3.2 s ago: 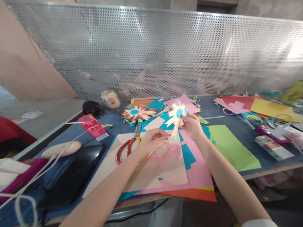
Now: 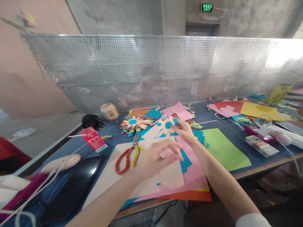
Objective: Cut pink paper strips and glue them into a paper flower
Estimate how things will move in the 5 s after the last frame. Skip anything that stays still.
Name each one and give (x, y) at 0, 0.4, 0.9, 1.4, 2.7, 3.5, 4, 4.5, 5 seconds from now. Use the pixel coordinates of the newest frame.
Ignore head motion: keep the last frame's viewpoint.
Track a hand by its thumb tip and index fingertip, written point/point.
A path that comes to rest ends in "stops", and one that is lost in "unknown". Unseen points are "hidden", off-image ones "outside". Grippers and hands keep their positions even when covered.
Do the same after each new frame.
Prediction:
cream paper flower with blue center: (168, 125) (164, 133) (163, 135) (163, 136) (160, 132) (141, 123) (145, 124) (156, 134) (157, 142)
yellow hot glue gun: hidden (188, 129) (188, 129) (188, 129) (188, 129) (180, 128) (181, 127) (181, 117) (179, 117)
left hand: (179, 153)/(182, 154) (159, 130)/(159, 123) (159, 131)/(158, 127) (159, 132)/(158, 128) (160, 137)/(159, 136) (142, 127)/(141, 129) (145, 127)/(143, 133) (155, 135)/(152, 138) (153, 143)/(142, 132)
right hand: (171, 127)/(173, 127) (166, 134)/(175, 133) (166, 135)/(175, 135) (165, 136)/(176, 134) (168, 127)/(170, 132) (185, 124)/(187, 125) (181, 129)/(186, 129) (179, 122)/(185, 118) (178, 123)/(184, 120)

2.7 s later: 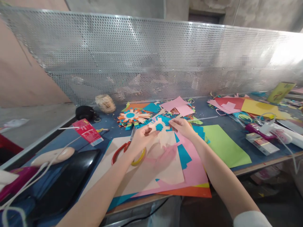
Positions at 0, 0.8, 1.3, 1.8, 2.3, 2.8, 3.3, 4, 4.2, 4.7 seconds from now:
cream paper flower with blue center: (160, 127) (138, 117) (142, 119) (154, 129) (157, 137) (159, 136) stops
yellow hot glue gun: (190, 125) (181, 123) (181, 122) (182, 112) (180, 112) (179, 113) (178, 114) (175, 112) (170, 114) (168, 116)
pink paper strip: hidden hidden hidden hidden hidden hidden (171, 152) (150, 123) (145, 122) (145, 122)
left hand: (160, 132)/(158, 131) (141, 121)/(139, 123) (143, 122)/(141, 127) (155, 130)/(151, 133) (152, 138)/(140, 126) (169, 159)/(163, 161) (173, 153)/(178, 148) (146, 123)/(148, 125) (143, 121)/(143, 124) (144, 122)/(145, 123)
right hand: (169, 122)/(170, 127) (186, 119)/(187, 121) (181, 125)/(186, 124) (180, 118)/(186, 114) (179, 118)/(185, 115) (178, 119)/(184, 116) (177, 120)/(182, 116) (176, 121)/(181, 115) (174, 123)/(178, 117) (173, 124)/(175, 120)

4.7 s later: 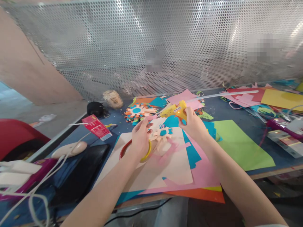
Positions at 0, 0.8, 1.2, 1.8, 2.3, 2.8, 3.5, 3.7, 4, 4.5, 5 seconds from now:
yellow hot glue gun: (175, 110) (176, 110) (177, 110) (175, 110) (176, 110) (193, 110) (203, 122) stops
pink paper strip: (151, 118) (151, 119) (151, 118) (151, 119) (152, 119) (159, 119) (169, 131) (171, 131) (171, 131) (176, 127) (179, 118)
left hand: (150, 117)/(151, 119) (151, 118)/(151, 119) (150, 118)/(149, 120) (150, 118)/(150, 119) (151, 119)/(151, 120) (159, 122)/(161, 120) (170, 131)/(172, 134) (170, 132)/(172, 136) (169, 130)/(171, 137) (165, 133)/(161, 132) (162, 132)/(157, 125)
right hand: (181, 119)/(183, 115) (181, 118)/(183, 114) (179, 120)/(184, 113) (181, 120)/(183, 116) (182, 119)/(182, 115) (193, 115)/(198, 112) (172, 128)/(175, 131) (172, 132)/(174, 131) (171, 131)/(172, 128) (174, 123)/(175, 122) (179, 117)/(182, 118)

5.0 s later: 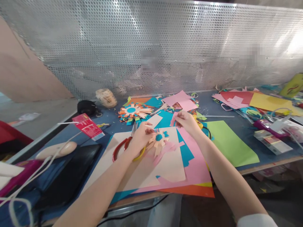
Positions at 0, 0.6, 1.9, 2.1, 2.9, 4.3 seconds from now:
cream paper flower with blue center: (159, 137) (160, 139) (161, 131) (160, 131) (160, 128) (162, 128)
pink paper strip: (174, 119) (175, 117) (174, 115) (174, 116) (176, 112) (172, 131)
left hand: (157, 132)/(152, 126) (161, 135)/(155, 137) (162, 130)/(158, 125) (161, 128)/(157, 125) (156, 127)/(159, 126) (158, 128)/(152, 126)
right hand: (173, 117)/(177, 118) (176, 119)/(177, 117) (173, 117)/(175, 112) (172, 117)/(175, 114) (173, 115)/(176, 113) (172, 135)/(173, 134)

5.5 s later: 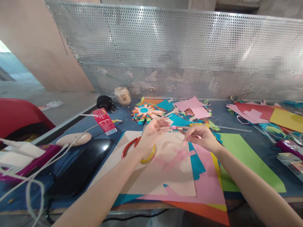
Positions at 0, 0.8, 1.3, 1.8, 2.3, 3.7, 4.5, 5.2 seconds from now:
cream paper flower with blue center: (174, 131) (176, 135) (178, 138) (178, 145) (179, 140) stops
pink paper strip: (187, 137) (190, 134) (194, 122) (196, 123) (193, 124) (189, 130) (190, 128) (188, 127)
left hand: (169, 128)/(167, 120) (176, 135)/(170, 136) (176, 137)/(170, 139) (175, 144)/(171, 141) (176, 140)/(172, 135) (172, 139)/(171, 135) (174, 139)/(171, 138) (175, 139)/(172, 138)
right hand: (186, 140)/(188, 139) (189, 134)/(191, 132) (193, 122)/(194, 123) (194, 121)/(194, 122) (191, 123)/(191, 123) (187, 129)/(185, 130) (187, 129)/(184, 131) (184, 130)/(184, 132)

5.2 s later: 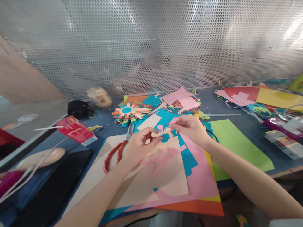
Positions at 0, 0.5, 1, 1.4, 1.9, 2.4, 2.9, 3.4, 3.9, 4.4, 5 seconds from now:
pink paper strip: (174, 122) (173, 125) (173, 125) (175, 122) (175, 127) (174, 125) (181, 132) (175, 140) (180, 131) (177, 126) (164, 135)
left hand: (161, 137)/(158, 136) (162, 140)/(160, 137) (161, 139)/(160, 137) (161, 137)/(158, 137) (161, 138)/(159, 136) (162, 138)/(160, 139) (155, 137)/(159, 137) (156, 138)/(160, 138) (160, 136)/(160, 136) (163, 135)/(161, 137) (157, 128)/(155, 118)
right hand: (169, 126)/(170, 128) (170, 126)/(169, 129) (169, 128)/(170, 130) (169, 127)/(172, 128) (168, 130)/(169, 126) (168, 129)/(171, 128) (169, 134)/(168, 133) (171, 138)/(164, 137) (170, 132)/(168, 127) (170, 132)/(169, 126) (179, 139)/(165, 140)

